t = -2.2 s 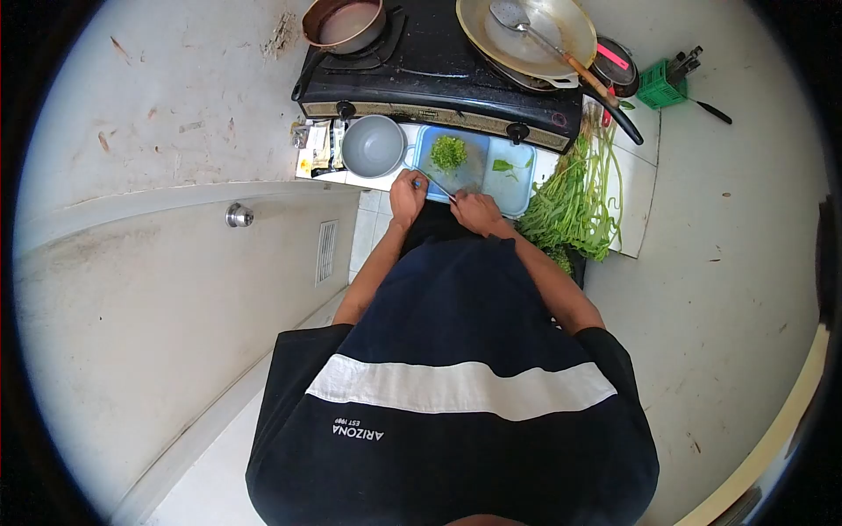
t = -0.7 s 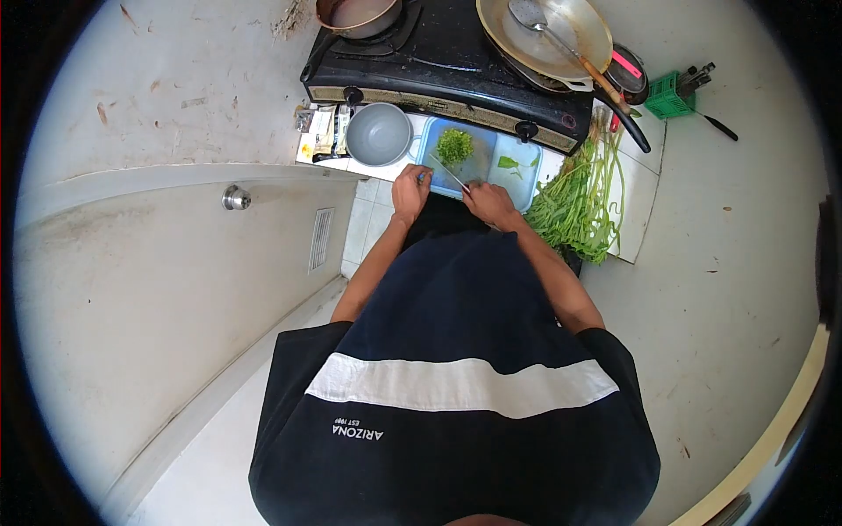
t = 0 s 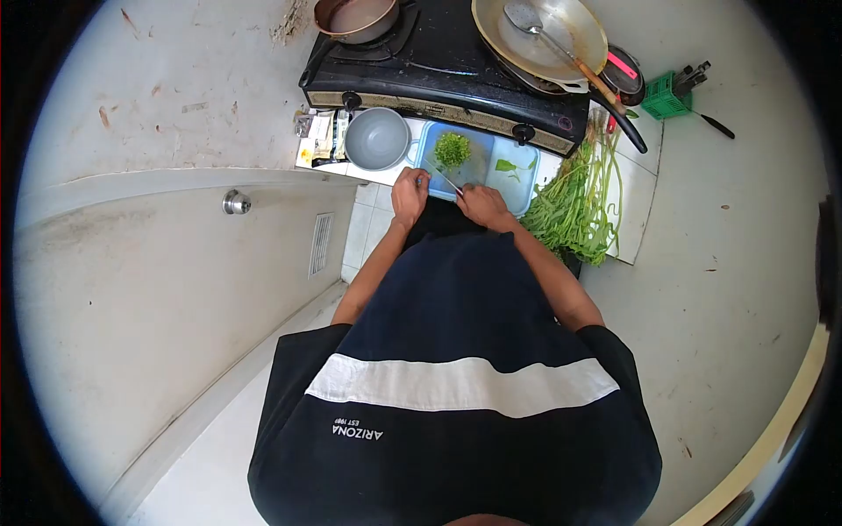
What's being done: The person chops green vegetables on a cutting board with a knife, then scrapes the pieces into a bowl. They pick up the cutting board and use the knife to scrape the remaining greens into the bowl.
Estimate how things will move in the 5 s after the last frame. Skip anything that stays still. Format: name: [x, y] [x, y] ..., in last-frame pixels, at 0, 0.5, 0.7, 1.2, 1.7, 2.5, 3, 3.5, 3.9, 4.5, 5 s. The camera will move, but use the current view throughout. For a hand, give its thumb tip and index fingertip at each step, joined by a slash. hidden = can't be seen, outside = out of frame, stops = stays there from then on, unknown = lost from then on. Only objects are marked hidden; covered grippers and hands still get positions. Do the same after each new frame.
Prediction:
kitchen knife with red handle: [454, 185] [446, 185] [454, 186] [446, 186] [450, 192] [451, 186] [440, 180] stops
right hand: [458, 194]/[469, 194] [450, 194]/[461, 192] [457, 194]/[468, 193] [449, 194]/[460, 194] [455, 199]/[466, 198] [454, 192]/[464, 193] [442, 186]/[454, 187] [438, 194]/[451, 200] stops

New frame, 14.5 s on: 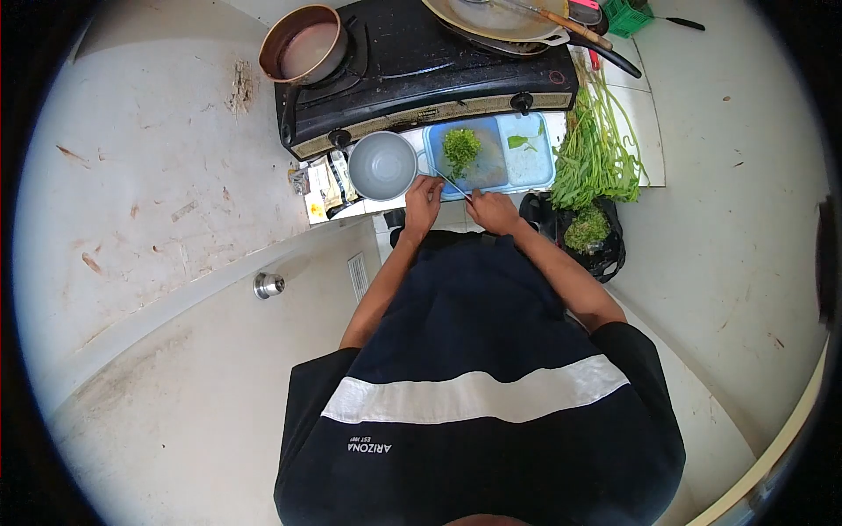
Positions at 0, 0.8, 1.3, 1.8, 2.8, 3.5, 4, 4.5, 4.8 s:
kitchen knife with red handle: [460, 191] [472, 167] [474, 173] [478, 175] [510, 171] [559, 192] [563, 183] [562, 192] [560, 198]
small sprig of green leaves: [520, 141] [520, 141] [520, 141] [520, 141] [520, 141] [527, 144] [533, 146] stops
left hand: [440, 181]/[442, 178] [453, 175]/[456, 150] [453, 179]/[454, 152] [452, 177]/[452, 150] [469, 154]/[470, 135] [532, 147]/[543, 138] [529, 137]/[543, 136] [532, 141]/[549, 144] [536, 142]/[542, 140]
right hand: [467, 200]/[480, 197] [479, 176]/[491, 170] [479, 181]/[492, 174] [483, 182]/[495, 175] [516, 185]/[524, 189] [555, 200]/[552, 211] [560, 194]/[552, 202] [559, 202]/[552, 208] [557, 208]/[551, 215]

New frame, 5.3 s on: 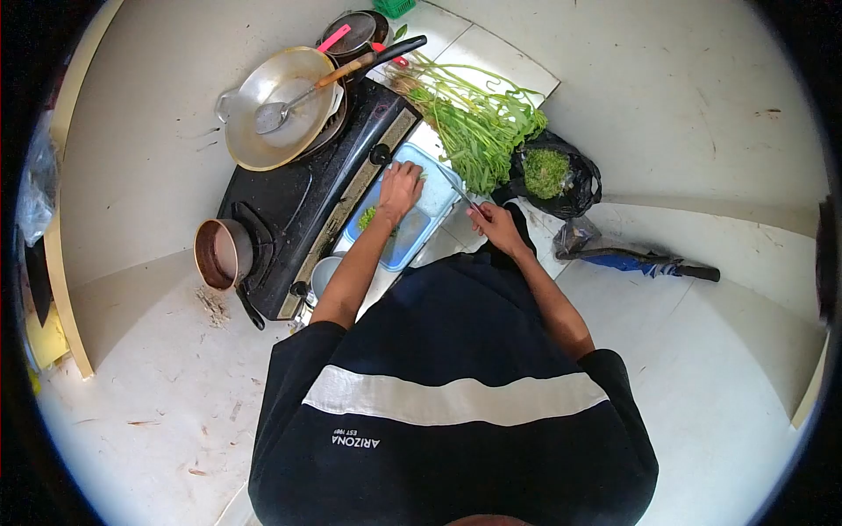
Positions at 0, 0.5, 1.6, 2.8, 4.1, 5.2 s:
kitchen knife with red handle: [464, 197] [458, 189] [387, 228] [392, 231] [403, 243] [398, 249]
small sprig of green leaves: [424, 176] [420, 176] [374, 252] [377, 254] [383, 263] [384, 265]
left hand: [418, 177]/[421, 169] [415, 179]/[414, 175] [376, 242]/[374, 241] [379, 242]/[378, 242] [382, 256]/[380, 256] [382, 256]/[379, 256]
right hand: [469, 209]/[475, 217] [462, 200]/[466, 211] [391, 227]/[407, 239] [397, 231]/[415, 241] [412, 247]/[420, 233] [407, 250]/[414, 238]

